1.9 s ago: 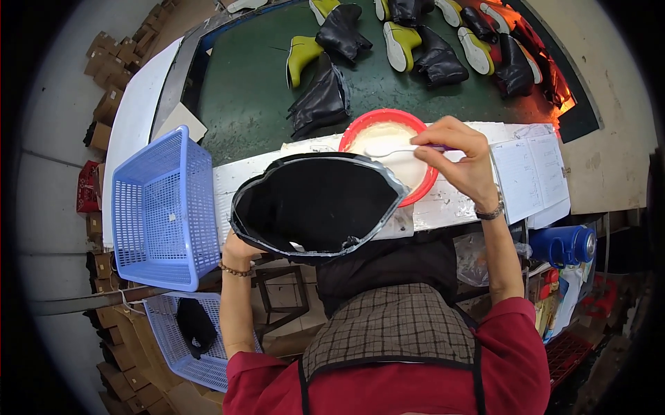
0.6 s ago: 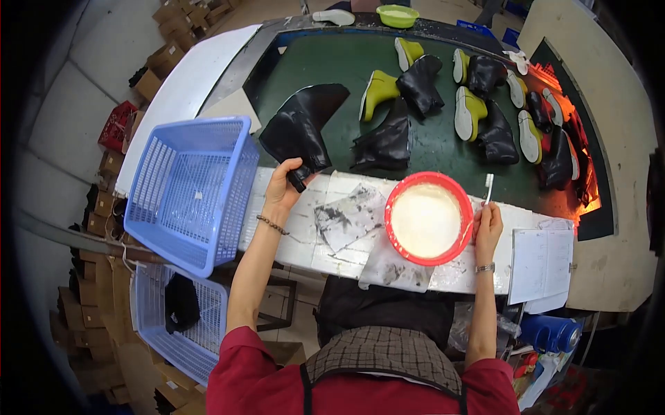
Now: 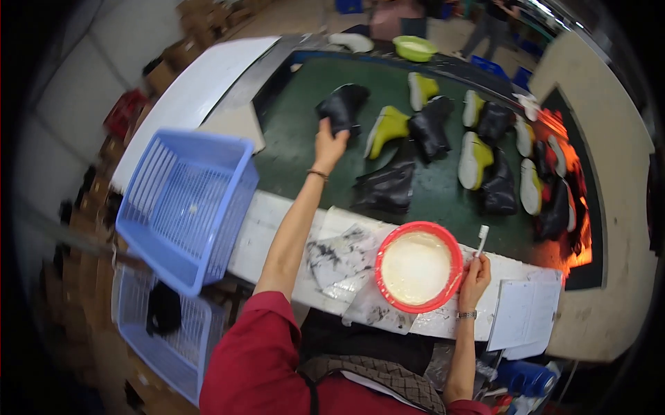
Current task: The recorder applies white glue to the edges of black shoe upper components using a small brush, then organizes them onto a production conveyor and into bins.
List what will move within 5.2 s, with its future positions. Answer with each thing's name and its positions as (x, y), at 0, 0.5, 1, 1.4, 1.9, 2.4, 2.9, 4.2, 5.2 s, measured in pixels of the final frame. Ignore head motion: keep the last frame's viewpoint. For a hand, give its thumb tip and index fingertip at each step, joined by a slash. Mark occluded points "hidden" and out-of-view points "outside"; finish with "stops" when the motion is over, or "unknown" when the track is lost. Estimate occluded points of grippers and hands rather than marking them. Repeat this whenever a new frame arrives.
black leather boot upper: (343, 108) (375, 111) stops
black leather boot upper: (163, 309) (172, 286) (129, 308) (275, 246) (324, 238) (349, 293) (359, 287) (313, 201) (306, 197)
small white and purple glue brush: (481, 245) (500, 248) (489, 249) (490, 245) (457, 287) (444, 286) (444, 291) (468, 283) (476, 289)
brown leather boot upper: hidden hidden hidden hidden hidden hidden hidden (600, 119) (579, 115)
left hand: (345, 131)/(329, 117) (162, 278)/(142, 268) (167, 295)/(159, 287) (233, 254)/(223, 237) (315, 246)/(309, 202) (338, 262)/(336, 258) (340, 251)/(342, 244) (297, 233)/(290, 197) (295, 238)/(282, 210)
right hand: (474, 259)/(471, 255) (495, 260)/(494, 255) (483, 261)/(481, 258) (483, 260)/(482, 253) (461, 289)/(464, 284) (449, 286)/(454, 278) (446, 290)/(450, 284) (483, 278)/(473, 272) (574, 111)/(587, 133)

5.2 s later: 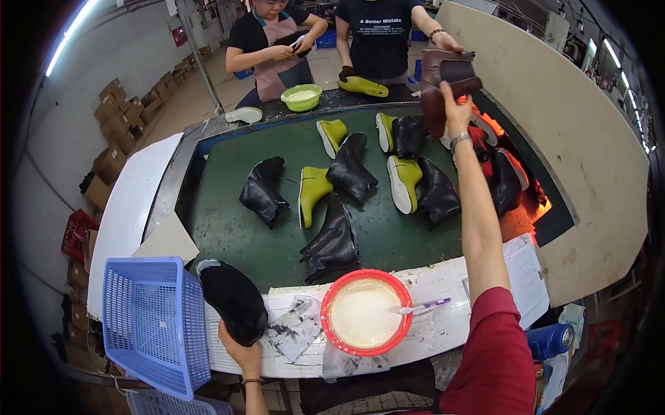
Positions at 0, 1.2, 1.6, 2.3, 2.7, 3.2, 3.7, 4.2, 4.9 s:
black leather boot upper: (235, 301) (231, 294) (239, 294) (251, 309) (245, 298) (244, 304) (248, 298) (248, 295) (237, 292)
brown leather boot upper: (447, 85) (519, 238) (443, 275) (215, 261) (112, 211) (143, 210) stops
yellow-green shoe last: (364, 86) (364, 86) (364, 86) (364, 86) (364, 86) (225, 199) (217, 200) (146, 235) (146, 235)
left hand: (247, 336)/(223, 319) (246, 327)/(221, 312) (248, 326)/(227, 311) (257, 328)/(230, 313) (257, 331)/(231, 313) (257, 339)/(231, 322) (262, 334)/(234, 315) (261, 331)/(235, 314) (246, 327)/(224, 307)
right hand: (441, 84)/(467, 93) (524, 243)/(520, 210) (470, 267)/(479, 236) (163, 255)/(175, 246) (95, 203)/(125, 173) (216, 190)/(244, 174) (224, 186)/(229, 179) (158, 235)/(157, 219) (441, 296)/(435, 284)

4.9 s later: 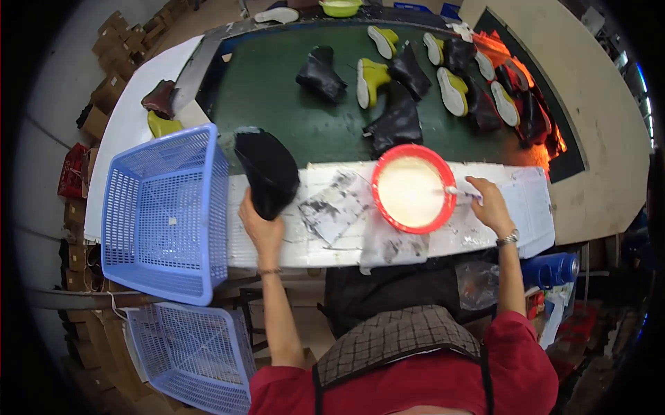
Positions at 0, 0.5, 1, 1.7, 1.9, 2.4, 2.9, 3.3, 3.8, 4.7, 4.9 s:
black leather boot upper: (267, 170) (264, 148) (337, 158) (365, 181) (360, 171) (381, 166) (375, 152) (363, 154) (352, 156) (371, 262) (383, 257)
small white and purple glue brush: (461, 192) (451, 190) (446, 192) (456, 176) (451, 187) (458, 177) (470, 175) (450, 221) (449, 194) (431, 187) (441, 194)
left hand: (271, 212)/(250, 188) (261, 190)/(245, 170) (311, 215)/(299, 182) (349, 247)/(327, 216) (345, 230)/(320, 198) (361, 229)/(334, 191) (353, 235)/(322, 211) (338, 212)/(307, 190) (315, 202)/(293, 165) (327, 257)/(320, 213) (342, 255)/(335, 212)
right hand: (475, 194)/(470, 181) (459, 196)/(458, 185) (456, 197)/(457, 191) (463, 184)/(466, 172) (458, 202)/(459, 191) (463, 191)/(465, 180) (474, 188)/(478, 175) (455, 226)/(460, 211) (455, 198)/(455, 194) (435, 184)/(434, 176) (443, 186)/(441, 178)

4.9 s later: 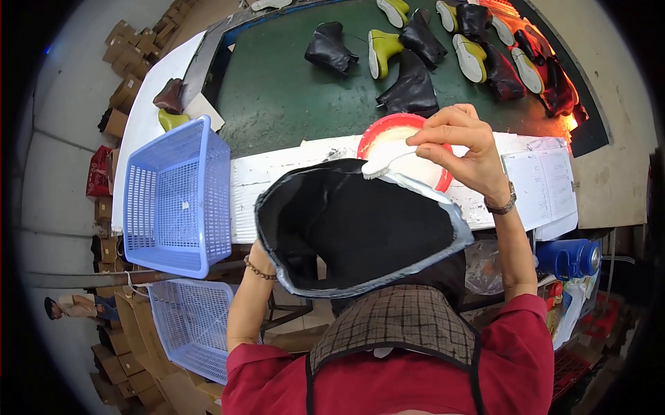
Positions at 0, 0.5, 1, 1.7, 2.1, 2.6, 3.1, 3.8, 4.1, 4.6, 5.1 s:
black leather boot upper: (359, 228) (379, 217) (282, 122) (295, 97) stops
small white and purple glue brush: (397, 157) (347, 151) (449, 157) (442, 157) (450, 160) stops
left hand: (315, 225)/(313, 182) (317, 224)/(320, 193) (272, 158)/(257, 144) (315, 122)/(283, 102) (286, 220)/(273, 209) (286, 214)/(287, 208) (288, 223)/(288, 218) (284, 212)/(284, 207) (294, 215)/(295, 211) (299, 229)/(300, 222) (184, 109)/(178, 104)
right hand: (420, 150)/(417, 141) (380, 140)/(373, 131) (462, 159)/(457, 160) (464, 160)/(456, 160) (481, 154)/(473, 144) (484, 155)/(475, 149) (484, 160)/(476, 154) (486, 145)/(477, 140) (491, 163)/(485, 152) (498, 174)/(498, 166) (502, 176)/(503, 170)

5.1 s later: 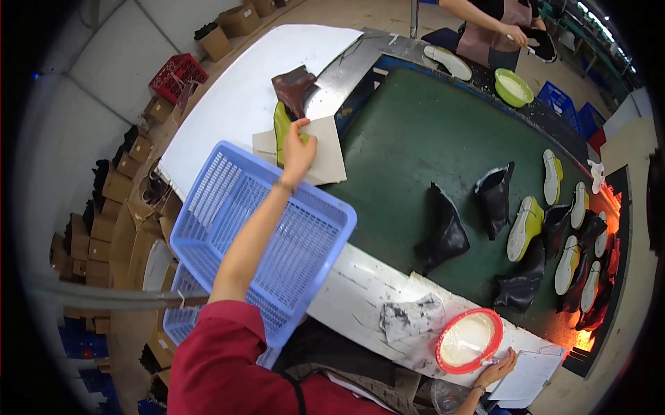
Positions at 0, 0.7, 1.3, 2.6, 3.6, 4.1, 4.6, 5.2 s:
brown leather boot upper: (294, 88) (293, 94) (268, 225) (251, 297) (267, 311) (267, 306) (265, 311) (265, 303)
yellow-green shoe last: (285, 130) (276, 143) stops
left hand: (312, 140)/(306, 125) (243, 90)/(245, 78) (243, 246)/(268, 234) (235, 289)/(227, 261) (259, 315)/(267, 301) (261, 303)/(274, 293) (257, 291)/(271, 285) (249, 278)/(267, 279)
right hand: (507, 356)/(511, 351) (486, 279)/(492, 268) (255, 249)/(272, 211) (271, 296)/(267, 278) (291, 322)/(286, 305) (289, 316)/(288, 309) (283, 311)/(278, 301) (276, 309)/(282, 294)

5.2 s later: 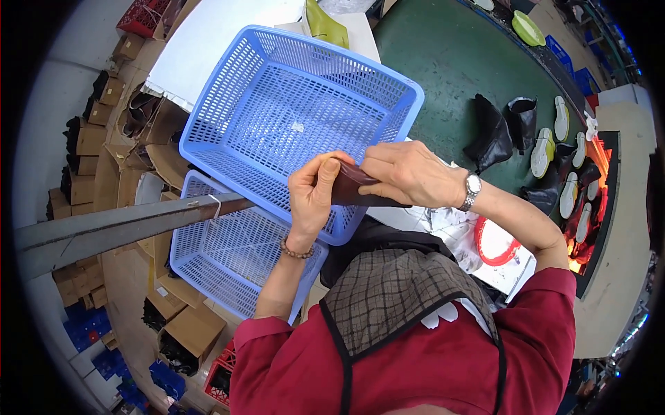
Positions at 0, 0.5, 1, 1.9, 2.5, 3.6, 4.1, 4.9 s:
brown leather boot upper: (359, 187) (350, 189) (345, 208) (349, 166) (383, 106) (423, 54) (419, 46) (388, 145)
left hand: (334, 158)/(348, 161) (322, 150)/(343, 158) (324, 161)/(343, 173) (323, 193)/(332, 157) (346, 162)/(370, 138) (401, 147)/(414, 110) (420, 145)/(423, 88) (373, 131)/(374, 105)
right hand: (367, 194)/(375, 174) (357, 195)/(368, 169) (340, 204)/(364, 184) (457, 108)/(440, 68) (367, 32)/(366, 45) (408, 3)/(398, 6) (390, 26)/(383, 31) (411, 146)/(411, 127)

